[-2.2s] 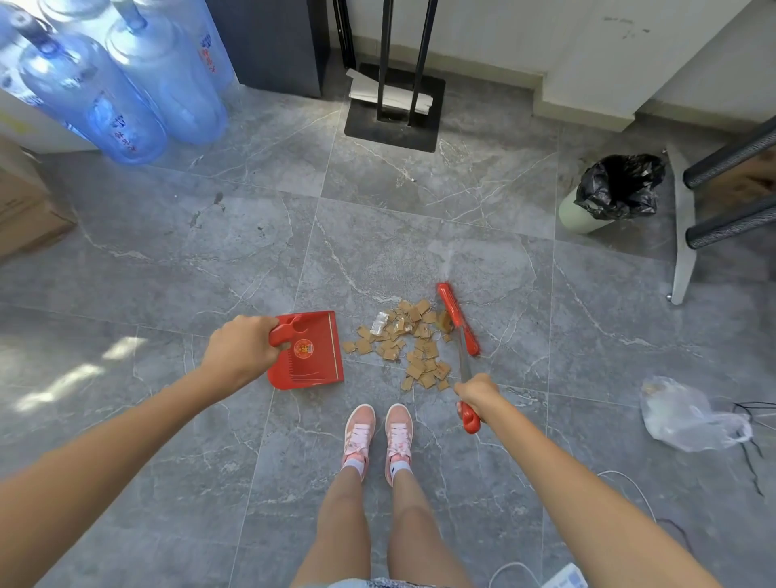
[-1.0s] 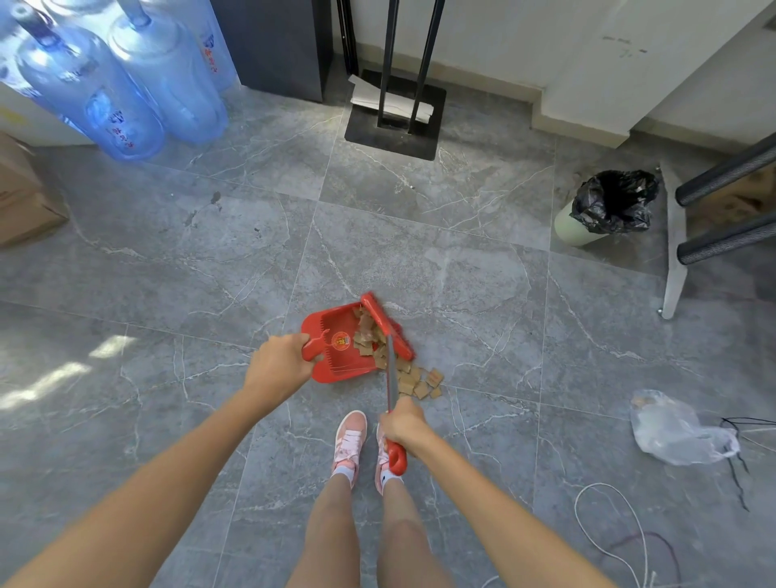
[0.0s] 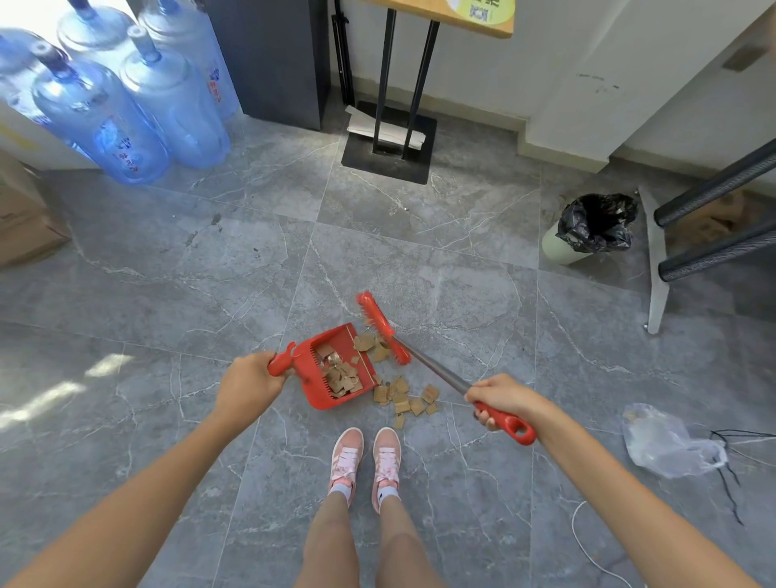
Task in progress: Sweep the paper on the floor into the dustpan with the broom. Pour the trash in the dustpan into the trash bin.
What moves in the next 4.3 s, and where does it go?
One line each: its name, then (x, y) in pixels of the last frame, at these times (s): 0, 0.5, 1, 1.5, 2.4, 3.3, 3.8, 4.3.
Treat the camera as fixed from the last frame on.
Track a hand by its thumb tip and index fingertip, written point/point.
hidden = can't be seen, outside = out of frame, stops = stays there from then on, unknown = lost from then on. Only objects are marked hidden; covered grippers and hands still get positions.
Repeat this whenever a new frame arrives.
red broom with metal handle: (418, 355) (413, 332) (380, 383) (384, 397) (494, 416) (387, 434) (400, 452) (485, 440)
red long-handled dustpan: (327, 366) (326, 367) (326, 368) (320, 371) (344, 376) (343, 375) (338, 384) (378, 378)
pile of brown paper scraps: (352, 373) (348, 370) (344, 371) (331, 372) (345, 379) (350, 383) (343, 388) (389, 384)
left hand: (292, 371)/(276, 382) (293, 377)/(281, 388) (308, 372)/(294, 388) (286, 377)/(272, 393) (296, 370)/(282, 377) (316, 372)/(295, 375) (307, 374)/(285, 382) (332, 337)/(320, 348)
right hand: (470, 404)/(471, 403) (445, 378)/(443, 381) (392, 441)/(398, 439) (432, 462)/(432, 463) (523, 485)/(525, 486) (366, 467)/(371, 479) (424, 527)/(433, 537) (528, 509)/(539, 518)

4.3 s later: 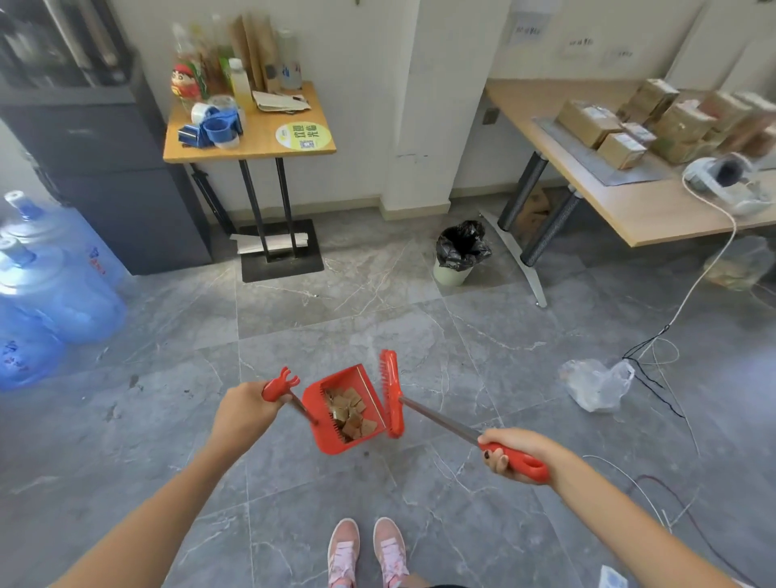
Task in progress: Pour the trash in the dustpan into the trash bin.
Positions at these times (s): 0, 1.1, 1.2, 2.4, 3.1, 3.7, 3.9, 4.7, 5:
red broom with metal handle: (430, 415) (450, 319) (450, 315) (521, 180) (541, 145) (533, 169) (529, 177) (537, 175) (539, 167)
red long-handled dustpan: (336, 410) (383, 304) (382, 301) (464, 164) (482, 118) (490, 144) (487, 149) (500, 136) (502, 130)
pile of brown paper scraps: (348, 413) (390, 315) (390, 316) (416, 237) (447, 202) (458, 227) (458, 233) (461, 235) (461, 228)
left hand: (288, 397)/(281, 407) (353, 267)/(346, 277) (354, 262)/(347, 271) (434, 146)/(430, 153) (463, 109)/(454, 114) (453, 173)/(457, 163) (449, 189)/(457, 180) (492, 176)/(473, 168) (488, 178)/(471, 166)
right hand: (480, 446)/(487, 445) (480, 347)/(486, 344) (484, 340)/(490, 338) (550, 199)/(555, 196) (559, 167)/(562, 167) (536, 194)/(539, 186) (534, 204)/(537, 197) (541, 199)/(542, 194) (541, 190)/(543, 186)

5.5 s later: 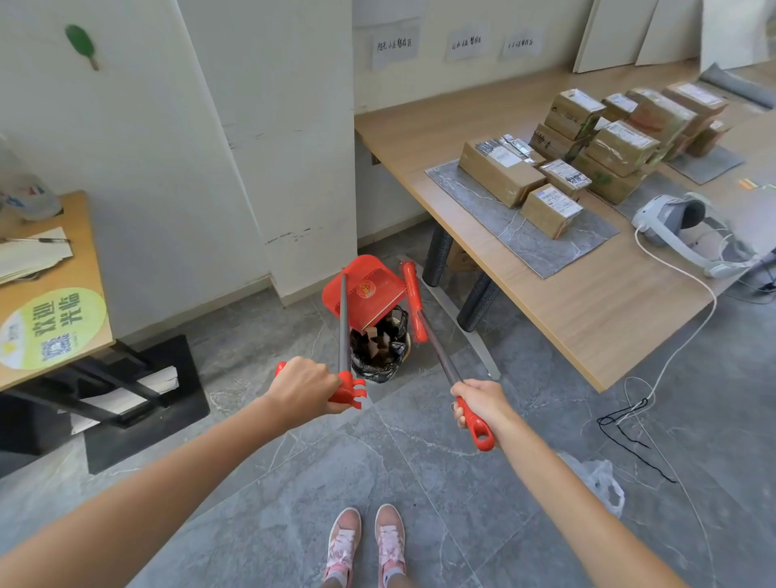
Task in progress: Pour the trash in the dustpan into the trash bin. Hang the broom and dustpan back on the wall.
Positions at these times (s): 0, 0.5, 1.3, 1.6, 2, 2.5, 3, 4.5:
red broom with metal handle: (439, 349) (445, 340) (357, 310) (308, 310) (249, 298) (232, 262) (241, 262) (164, 245)
red long-handled dustpan: (360, 297) (364, 307) (294, 313) (244, 316) (184, 305) (182, 264) (204, 262) (157, 266)
left hand: (351, 403)/(312, 394) (349, 338)/(309, 353) (242, 266)/(211, 309) (191, 264)/(161, 306) (150, 252)/(121, 286) (157, 234)/(134, 258) (190, 255)/(174, 278) (179, 278)/(174, 272)
right hand: (453, 396)/(453, 394) (464, 389)/(467, 387) (396, 348)/(404, 340) (344, 334)/(345, 330) (279, 313)/(280, 307) (260, 271)/(260, 267) (251, 274)/(252, 269) (163, 256)/(171, 250)

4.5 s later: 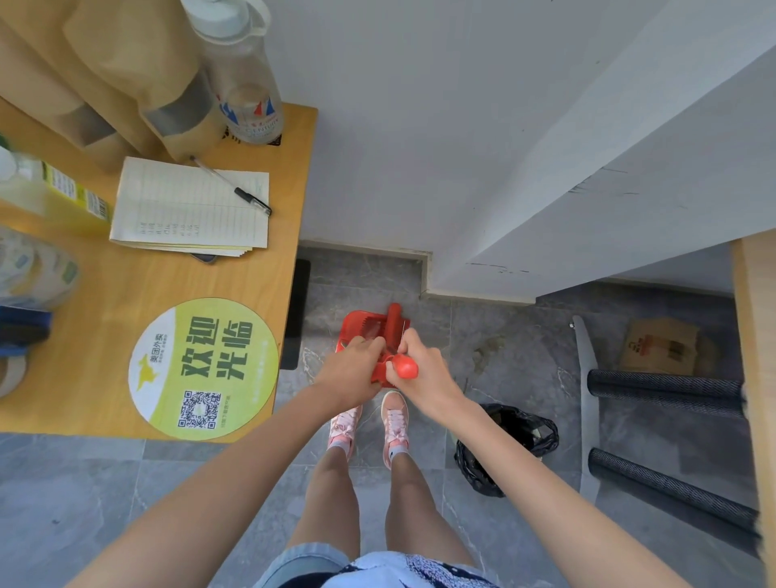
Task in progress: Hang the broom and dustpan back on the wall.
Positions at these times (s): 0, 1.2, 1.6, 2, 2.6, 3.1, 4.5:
red broom with metal handle: (398, 343) (408, 327) (452, 293) (474, 239) (468, 153) (453, 130) (456, 232)
red long-handled dustpan: (363, 333) (384, 365) (390, 370) (388, 372) (416, 260) (418, 216) (407, 370)
left hand: (383, 380)/(380, 361) (393, 342)/(400, 333) (472, 259)/(425, 228) (504, 178)/(446, 147) (471, 108)/(443, 98) (447, 98)/(430, 92) (408, 143)/(381, 59)
right hand: (390, 368)/(403, 359) (408, 343)/(417, 332) (489, 236)/(488, 218) (554, 102)/(526, 106) (517, 35)/(491, 60) (476, 51)/(462, 75) (501, 183)/(475, 193)

